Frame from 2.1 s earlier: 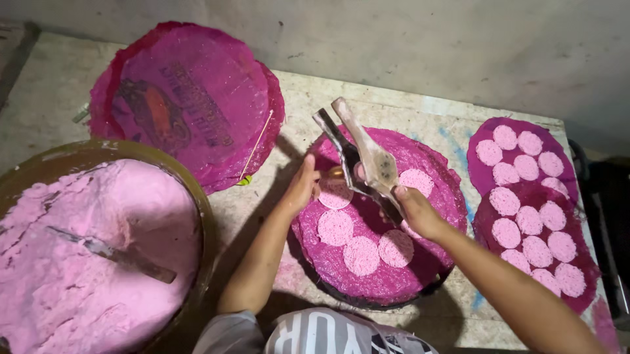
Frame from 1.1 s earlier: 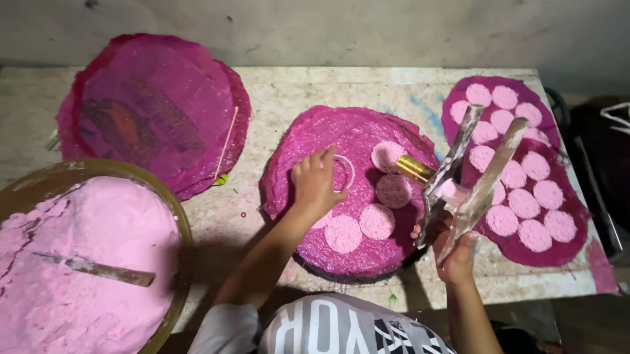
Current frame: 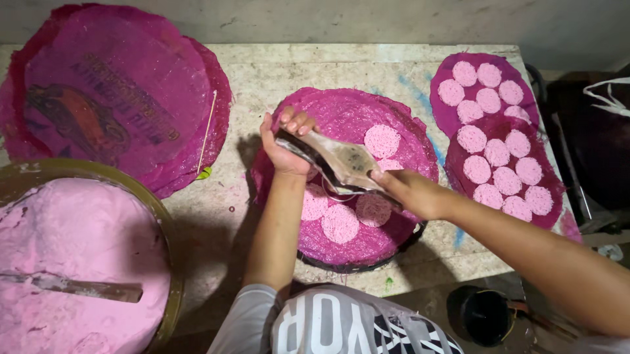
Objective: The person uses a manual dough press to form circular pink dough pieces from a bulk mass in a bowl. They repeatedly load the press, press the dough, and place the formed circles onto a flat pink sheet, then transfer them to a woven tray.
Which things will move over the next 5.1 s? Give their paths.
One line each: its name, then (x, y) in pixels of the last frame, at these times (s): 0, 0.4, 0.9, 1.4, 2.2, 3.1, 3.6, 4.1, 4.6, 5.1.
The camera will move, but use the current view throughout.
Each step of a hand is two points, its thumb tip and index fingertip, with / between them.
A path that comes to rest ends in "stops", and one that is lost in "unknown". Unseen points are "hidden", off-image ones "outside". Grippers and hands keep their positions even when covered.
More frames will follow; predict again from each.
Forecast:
manual dough press: (346, 167) (351, 165) (344, 163) (351, 156) (468, 176) outside outside outside outside outside
white ring mold: (340, 186) (340, 186) (340, 186) (340, 186) (344, 179) (344, 138) stops
long flat knife: (73, 286) (73, 286) (73, 286) (73, 286) (73, 286) (73, 286) (73, 286) (124, 272) (144, 245) (157, 345)
left hand: (267, 115)/(284, 124) (288, 122)/(299, 129) (281, 112)/(291, 122) (284, 105)/(293, 117) (352, 204)/(339, 153) outside outside outside outside outside
right hand: (374, 170)/(382, 191) (380, 171)/(394, 192) (371, 171)/(382, 196) (377, 162)/(386, 180) (490, 226)/(444, 209) outside outside (101, 334)/(73, 293) (124, 293)/(106, 268) outside

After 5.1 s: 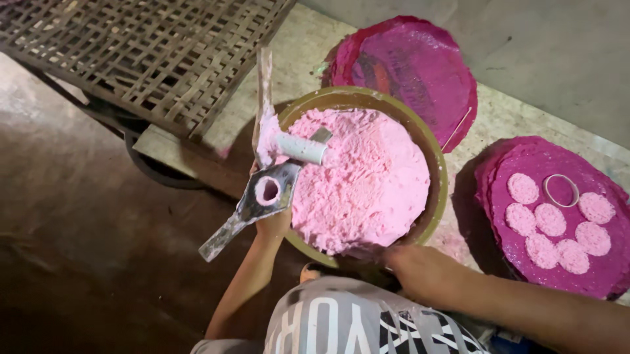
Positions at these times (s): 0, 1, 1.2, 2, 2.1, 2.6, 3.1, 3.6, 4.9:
manual dough press: (271, 172) (285, 146) (325, 155) (323, 130) (310, 122) (331, 112) (337, 160) (325, 142) (323, 151)
long flat knife: (369, 256) (404, 196) (413, 180) (365, 173) (361, 192) (380, 182) (419, 191) (444, 166) (473, 200)
left hand: (290, 182)/(270, 166) (301, 153)/(282, 124) (343, 177)/(332, 132) (330, 147)/(315, 108) (323, 132)/(314, 93) (331, 125)/(321, 86) (342, 179)/(330, 169) (339, 164)/(329, 124) (346, 168)/(338, 116)
right hand: (399, 277)/(388, 260) (439, 219)/(421, 199) (447, 199)/(423, 172) (386, 201)/(381, 176) (383, 216)/(378, 192) (404, 203)/(399, 186) (404, 199)/(398, 184) (431, 164)/(428, 149) (448, 206)/(440, 188)

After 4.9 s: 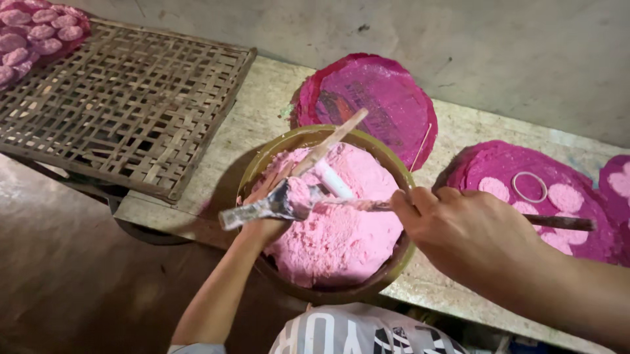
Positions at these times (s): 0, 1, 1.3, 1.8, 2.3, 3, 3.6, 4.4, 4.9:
manual dough press: (297, 189) (288, 168) (287, 156) (164, 206) (390, 245) (572, 320) outside outside outside
white ring mold: (530, 187) (530, 187) (530, 187) (530, 187) (530, 187) (530, 187) (530, 187) (530, 187) (503, 206)
long flat knife: (443, 212) (367, 215) (343, 229) (284, 198) (351, 192) stops
stack of pink mesh sheets on a round base: (532, 208) (532, 208) (532, 208) (532, 208) (532, 208) (532, 208) (531, 219) (520, 217) (521, 216)
left hand: (323, 201)/(306, 154) (307, 182)/(296, 150) (294, 171)/(266, 134) (205, 226)/(194, 216) (363, 290)/(382, 268) (560, 339)/(553, 318) (486, 167)/(480, 173) (471, 224)/(426, 198) (496, 224)/(489, 181)
right hand: (417, 225)/(407, 209) (377, 230)/(367, 211) (365, 251)/(347, 223) (322, 214)/(299, 193) (469, 214)/(432, 154) outside outside/(611, 318) outside/(598, 286) outside/(602, 278)

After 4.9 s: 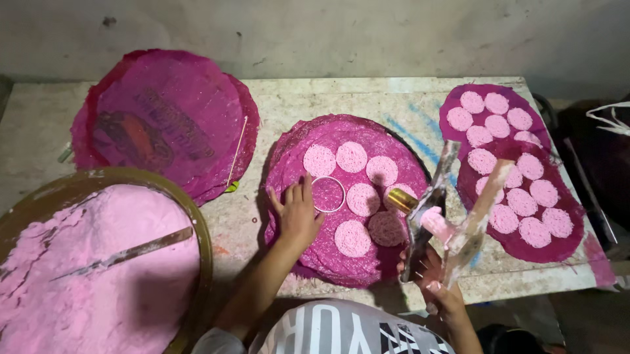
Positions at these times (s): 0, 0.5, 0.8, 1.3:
manual dough press: (441, 224) (351, 215) (354, 176) (337, 178)
left hand: (324, 217)/(304, 174) (288, 164)/(317, 132) (285, 139)/(295, 124) (272, 139)/(281, 139)
right hand: (432, 286)/(421, 243) (398, 222)/(383, 248) (395, 174)/(390, 204) (362, 181)/(374, 219)

